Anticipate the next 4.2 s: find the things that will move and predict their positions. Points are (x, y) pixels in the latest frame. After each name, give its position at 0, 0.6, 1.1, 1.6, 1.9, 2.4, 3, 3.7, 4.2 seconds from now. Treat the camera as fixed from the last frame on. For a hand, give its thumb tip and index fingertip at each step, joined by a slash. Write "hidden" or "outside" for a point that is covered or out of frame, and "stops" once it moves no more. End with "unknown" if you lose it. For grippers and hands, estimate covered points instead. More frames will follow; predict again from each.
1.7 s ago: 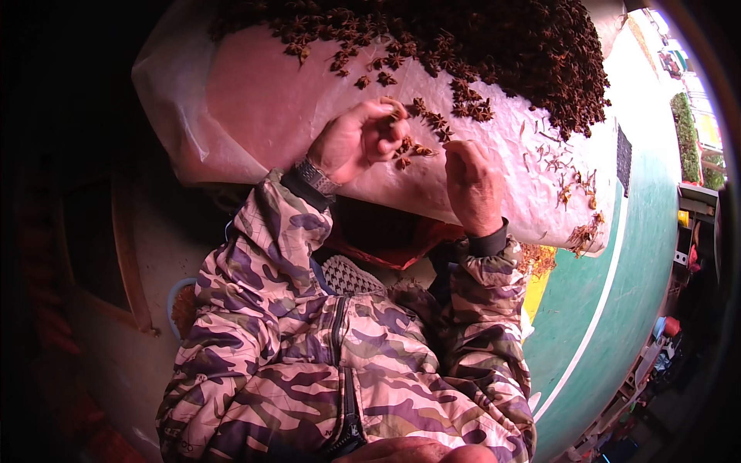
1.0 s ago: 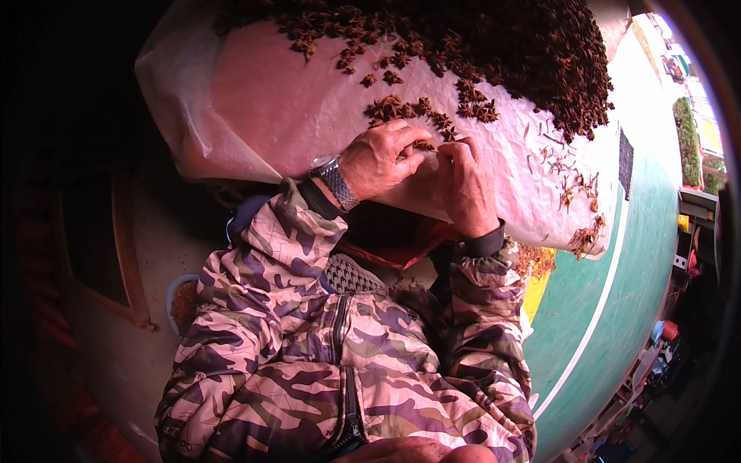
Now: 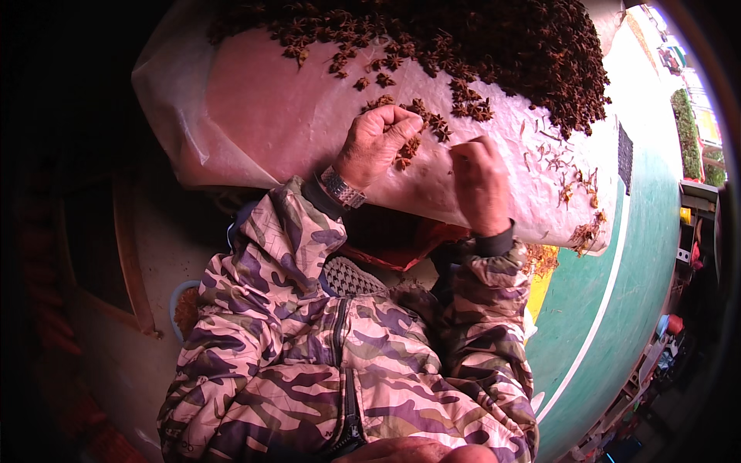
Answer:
brown star anise pod: (442, 133) hidden hidden (426, 125) (427, 126) (424, 155) (433, 159) stops
left hand: (415, 122)/(419, 128) (422, 146)/(423, 136) (405, 130)/(411, 122) (423, 134)/(426, 127) (419, 132)/(426, 129) (420, 156)/(418, 153) (420, 160)/(421, 150) stops
right hand: (456, 154)/(458, 152) (436, 125)/(437, 116) (435, 125)/(438, 116) (431, 133)/(428, 122) (430, 137)/(428, 119) (426, 151)/(432, 150) (476, 113)/(481, 98) (458, 151)/(470, 147) (476, 128)/(479, 125)

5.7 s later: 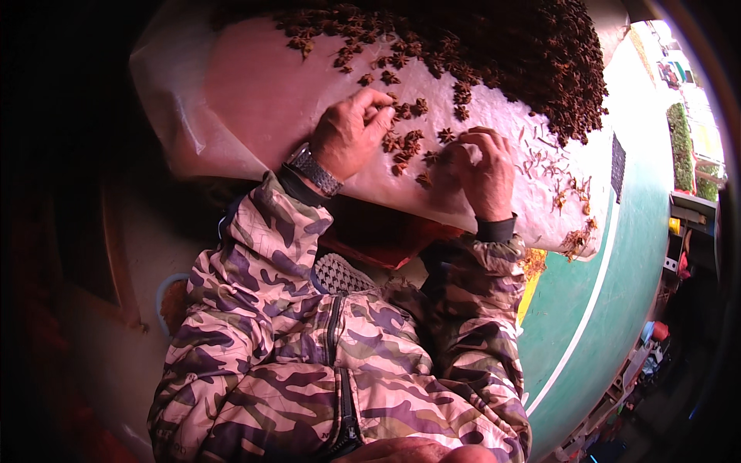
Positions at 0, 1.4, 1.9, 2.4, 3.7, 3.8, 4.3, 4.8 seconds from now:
brown star anise pod: (391, 98) (412, 107) (408, 102) (410, 116) hidden hidden hidden hidden
left hand: (391, 111)/(389, 101) (411, 116)/(407, 104) (405, 105)/(410, 111) (408, 126)/(408, 114) (414, 124)/(421, 128) (413, 125)/(420, 130) (400, 109)/(399, 110) (410, 126)/(404, 119)
right hand: (463, 147)/(465, 140) (416, 116)/(420, 109) (445, 113)/(450, 107) (414, 121)/(415, 111) (428, 123)/(431, 117) (434, 118)/(438, 110) (529, 143)/(534, 145) (416, 139)/(417, 123)

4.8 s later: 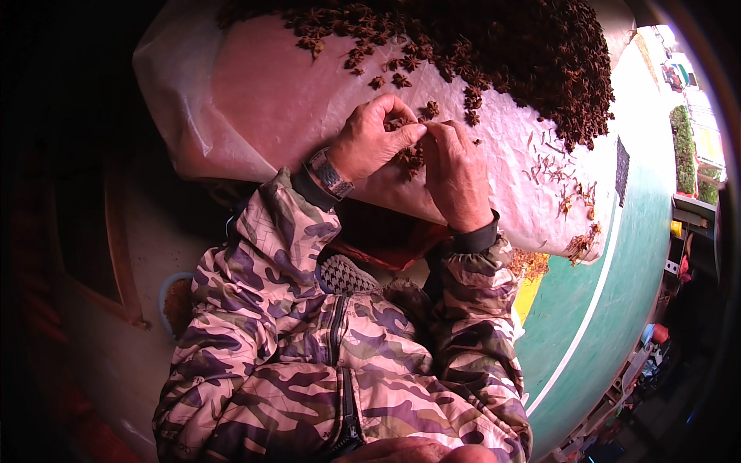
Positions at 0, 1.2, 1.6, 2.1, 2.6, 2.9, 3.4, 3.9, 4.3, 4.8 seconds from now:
left hand: (419, 128)/(414, 121) (382, 124)/(378, 111) (388, 125)/(393, 107) (392, 127)/(394, 114) (407, 127)/(404, 115) (409, 132)/(406, 122) (420, 134)/(430, 122) (402, 130)/(411, 119) (405, 142)/(398, 132) (406, 147)/(394, 137)
right hand: (426, 141)/(427, 126) (424, 152)/(436, 135) (405, 123)/(399, 102) (412, 125)/(414, 117) (421, 123)/(423, 118) (419, 131)/(423, 124) (425, 145)/(433, 137) (397, 160)/(415, 135) (393, 154)/(403, 137) (396, 155)/(403, 143)

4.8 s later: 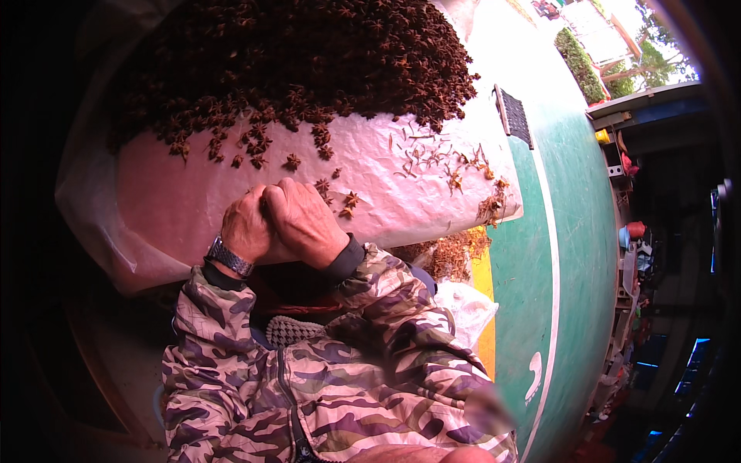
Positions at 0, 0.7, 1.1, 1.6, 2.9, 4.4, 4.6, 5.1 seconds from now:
brown star anise pod: hidden hidden hidden hidden (277, 173) (286, 168) (291, 171) hidden
left hand: (282, 202)/(272, 198) (266, 201)/(262, 198) (263, 200)/(260, 193) (289, 210)/(287, 201) (271, 168)/(266, 169) (282, 172)/(279, 164) (287, 177)/(284, 172) (274, 178)/(264, 172)
right hand: (274, 213)/(274, 201) (418, 153)/(419, 144) (430, 163)/(433, 154) (311, 201)/(316, 188) (280, 175)/(285, 171) (290, 172)/(294, 170) (294, 173)/(300, 168) (389, 144)/(388, 141)

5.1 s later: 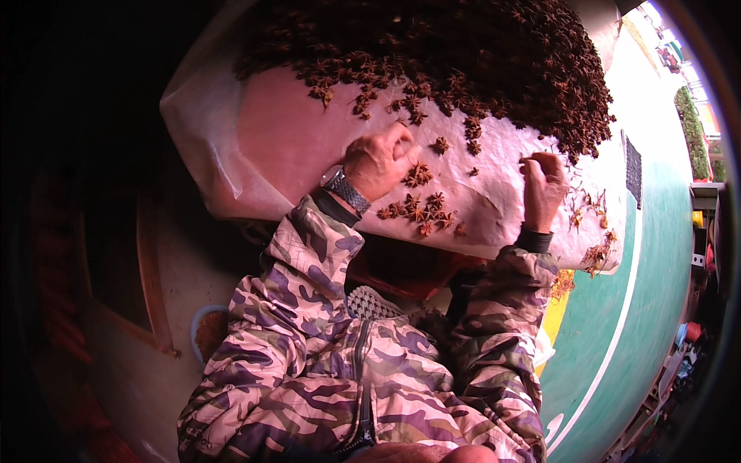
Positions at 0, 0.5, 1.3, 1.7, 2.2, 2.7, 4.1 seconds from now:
brown star anise pod: hidden hidden (456, 161) (443, 160) (441, 169) hidden hidden
left hand: (414, 153)/(405, 143) (429, 154)/(428, 128) (449, 168)/(454, 155) (440, 163)/(441, 155) (439, 173)/(439, 166) (434, 155)/(433, 129) (411, 139)/(409, 132)
right hand: (530, 159)/(530, 156) (482, 139)/(486, 124) (456, 170)/(461, 157) (443, 174)/(446, 165) (441, 179)/(448, 175) (553, 178)/(557, 180) (449, 168)/(454, 157)

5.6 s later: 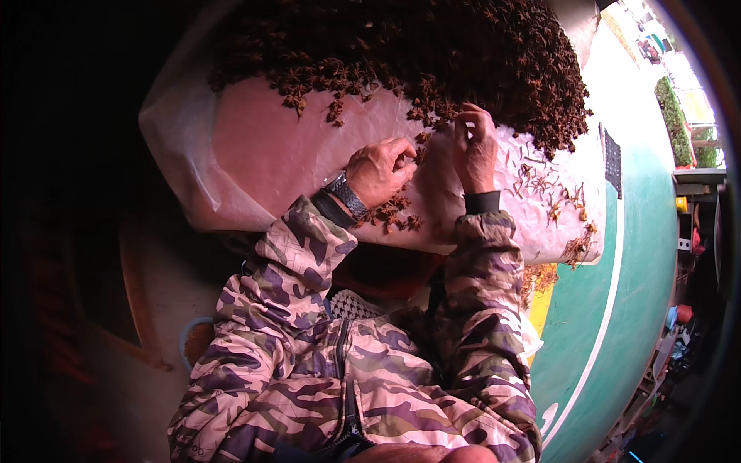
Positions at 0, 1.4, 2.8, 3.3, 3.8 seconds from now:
brown star anise pod: hidden (421, 166) (415, 149) (413, 149) hidden
left hand: (414, 166)/(409, 159) (418, 172)/(413, 163) (410, 144)/(415, 138) (407, 142)/(403, 146) (398, 136)/(394, 145)
right hand: (458, 120)/(460, 115) (429, 169)/(429, 159) (419, 158)/(422, 156) (404, 175)/(405, 174) (431, 134)/(433, 133)

